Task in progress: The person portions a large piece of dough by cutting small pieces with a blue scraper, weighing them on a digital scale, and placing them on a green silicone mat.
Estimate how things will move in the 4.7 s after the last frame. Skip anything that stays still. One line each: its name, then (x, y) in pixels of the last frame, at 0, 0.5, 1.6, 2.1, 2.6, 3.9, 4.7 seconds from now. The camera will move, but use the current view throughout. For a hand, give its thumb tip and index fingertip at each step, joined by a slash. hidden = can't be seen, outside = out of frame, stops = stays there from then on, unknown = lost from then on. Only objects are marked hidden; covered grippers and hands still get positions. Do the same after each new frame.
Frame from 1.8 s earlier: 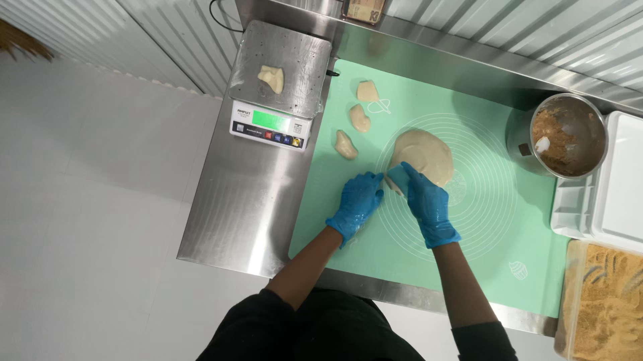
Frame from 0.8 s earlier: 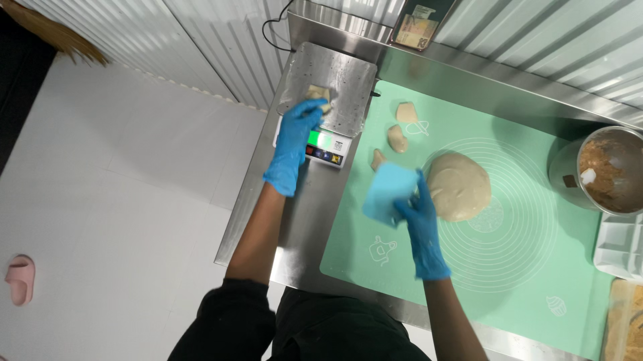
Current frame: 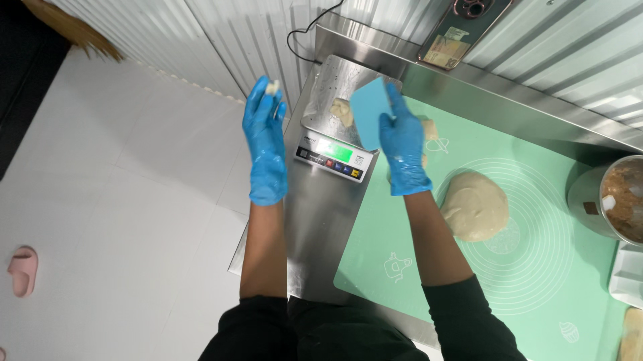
blue plastic dough scraper: (371, 112) (504, 235) (469, 234) (380, 141) (335, 111) (515, 261) (510, 262)
small dough piece: (343, 111) (343, 111) (343, 111) (345, 115) hidden (341, 119) (449, 133)
left hand: (274, 99)/(267, 81) (448, 234)/(442, 233) (314, 122)/(316, 93) (332, 116)/(329, 108) (327, 115)/(323, 111) (357, 180)/(357, 170) (453, 126)/(448, 114)
right hand: (386, 117)/(391, 86) (514, 255)/(522, 242) (480, 248)/(486, 228) (389, 157)/(403, 123) (350, 124)/(346, 93) (519, 281)/(544, 260) (516, 280)/(539, 263)

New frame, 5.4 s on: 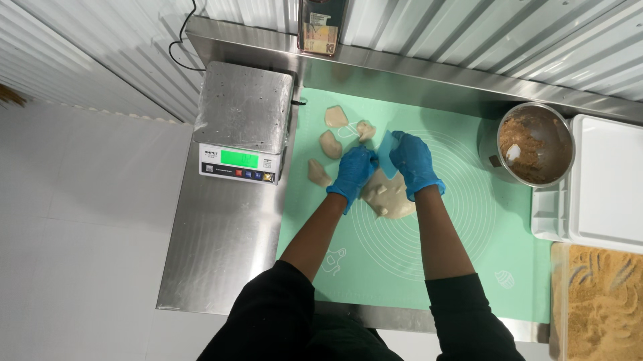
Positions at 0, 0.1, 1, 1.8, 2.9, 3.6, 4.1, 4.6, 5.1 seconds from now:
blue plastic dough scraper: (388, 154) (387, 157) (374, 218) (439, 224) (360, 230) (363, 241) (377, 244) (417, 257) (410, 250)
large lump of dough: (390, 190) (389, 190) (401, 178) stops
small dough piece: hidden hidden (355, 217) (241, 110) stops
left hand: (375, 160)/(374, 161) (375, 162)/(373, 163) (352, 223)/(349, 208) (351, 184)/(350, 185) (330, 205)/(328, 204) (233, 89)/(237, 87) (372, 146)/(373, 136) (358, 219)/(361, 193) (244, 148)/(211, 117)
right hand: (397, 148)/(395, 133) (396, 151)/(393, 136) (382, 231)/(387, 201) (441, 238)/(461, 218) (372, 238)/(376, 213) (373, 247)/(381, 224) (386, 252)/(394, 228) (425, 267)/(440, 246) (417, 260)/(432, 240)

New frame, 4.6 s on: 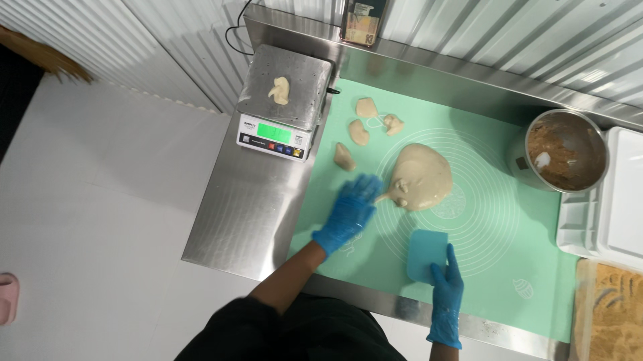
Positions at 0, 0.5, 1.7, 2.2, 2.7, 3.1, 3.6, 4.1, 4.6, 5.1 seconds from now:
blue plastic dough scraper: (427, 256) (421, 249) (404, 186) (404, 210) (405, 215) (426, 188) (369, 144) (312, 88) (296, 87) (402, 141)
small dough piece: hidden hidden hidden hidden (294, 79) (283, 83) (283, 83) (283, 83) (285, 97) (287, 83)
left hand: (374, 209)/(379, 184) (276, 128)/(251, 95) (357, 205)/(357, 196) (389, 213)/(390, 198) (290, 85)/(298, 64) (227, 113)/(228, 101) (217, 132)/(216, 128) (259, 107)/(257, 100) (292, 102)/(284, 95) (244, 158)/(234, 146)
right hand: (435, 267)/(452, 248) (427, 259)/(444, 242) (421, 193)/(414, 175) (409, 220)/(423, 199) (413, 228)/(432, 206) (417, 208)/(426, 189) (372, 163)/(390, 135) (330, 104)/(329, 72) (316, 96)/(305, 69) (411, 160)/(428, 130)

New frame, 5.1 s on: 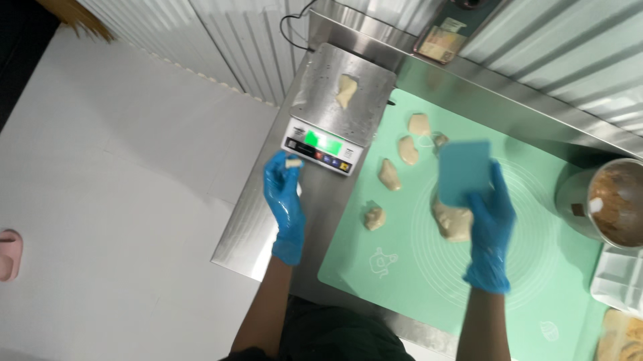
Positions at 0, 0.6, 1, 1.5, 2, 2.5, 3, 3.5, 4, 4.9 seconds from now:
blue plastic dough scraper: (464, 173) (532, 275) (512, 250) (497, 246) (447, 235) (440, 249) (438, 251) (452, 266) (450, 274) (436, 254)
large lump of dough: (455, 214) (471, 209) (468, 208) (460, 209) (477, 212) stops
left hand: (295, 171)/(286, 157) (461, 213)/(458, 210) (438, 257)/(450, 227) (426, 228)/(420, 218) (428, 229)/(420, 230) (339, 88)/(338, 82) (264, 173)/(258, 162) (291, 137)/(276, 104) (354, 131)/(349, 91) (368, 140)/(366, 135)
right hand: (473, 196)/(496, 167) (535, 295)/(566, 277) (517, 272)/(543, 249) (503, 265)/(527, 244) (458, 251)/(466, 229) (449, 264)/(462, 242) (447, 267)/(457, 249) (460, 282)/(463, 263) (461, 289)/(471, 272) (449, 269)/(458, 252)

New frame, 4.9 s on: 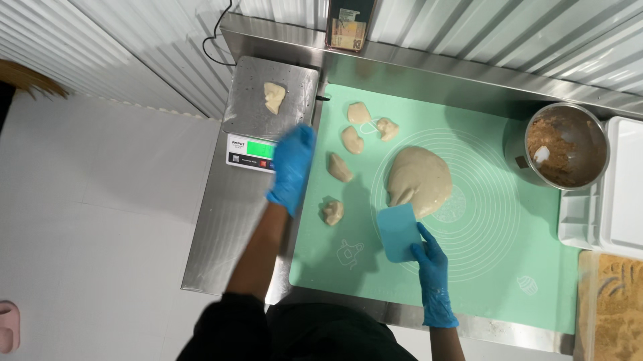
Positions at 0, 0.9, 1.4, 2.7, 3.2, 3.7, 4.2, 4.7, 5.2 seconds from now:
blue plastic dough scraper: (399, 233) (420, 245) (419, 247) (420, 180) (408, 153) (434, 201) (510, 258) (515, 266) (500, 280)
large lump of dough: (419, 182) (419, 182) (419, 182) (416, 187) (420, 190) (438, 190) (440, 201) (436, 220) (450, 258)
left hand: (308, 136)/(307, 132) (222, 185)/(218, 188) (286, 154)/(288, 121) (389, 190)/(385, 190) (416, 217)/(409, 195) (427, 245)/(434, 233) (444, 239)/(443, 217) (448, 206)/(448, 182) (421, 290)/(429, 266)
right hand: (412, 244)/(419, 226) (432, 260)/(434, 243) (432, 260)/(433, 245) (435, 186)/(434, 157) (423, 153)/(409, 145) (463, 213)/(450, 203) (506, 270)/(513, 261) (510, 279)/(518, 270) (502, 292)/(512, 281)

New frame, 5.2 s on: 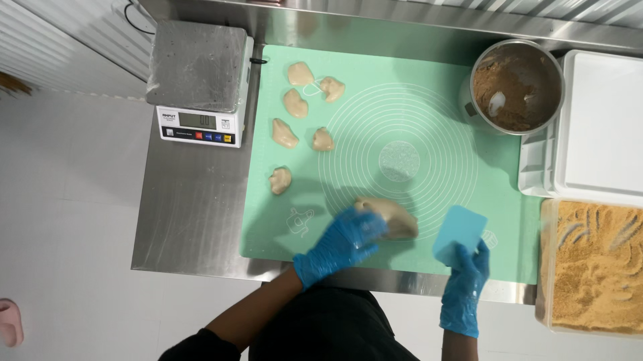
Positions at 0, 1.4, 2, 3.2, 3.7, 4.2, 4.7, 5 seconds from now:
blue plastic dough scraper: (459, 236) (333, 219) (423, 225) (359, 221) (323, 222) (377, 219) (390, 225) (369, 225)
large lump of dough: (387, 219) (339, 225) (339, 225) (347, 207) (346, 213) (346, 213) (358, 212) (352, 209)
small dough piece: hidden (246, 137) (209, 69) stops
left hand: (378, 254)/(383, 229) (244, 143)/(237, 128) (335, 239)/(337, 203) (322, 214)/(320, 212) (284, 186)/(286, 182) (237, 135)/(237, 113) (339, 213)/(340, 205) (315, 214)/(316, 210)
right hand: (460, 248)/(471, 236) (331, 230)/(357, 202) (416, 238)/(443, 219) (366, 233)/(378, 208) (330, 227)/(342, 206) (383, 230)/(401, 209) (395, 239)/(415, 219) (376, 236)/(391, 215)

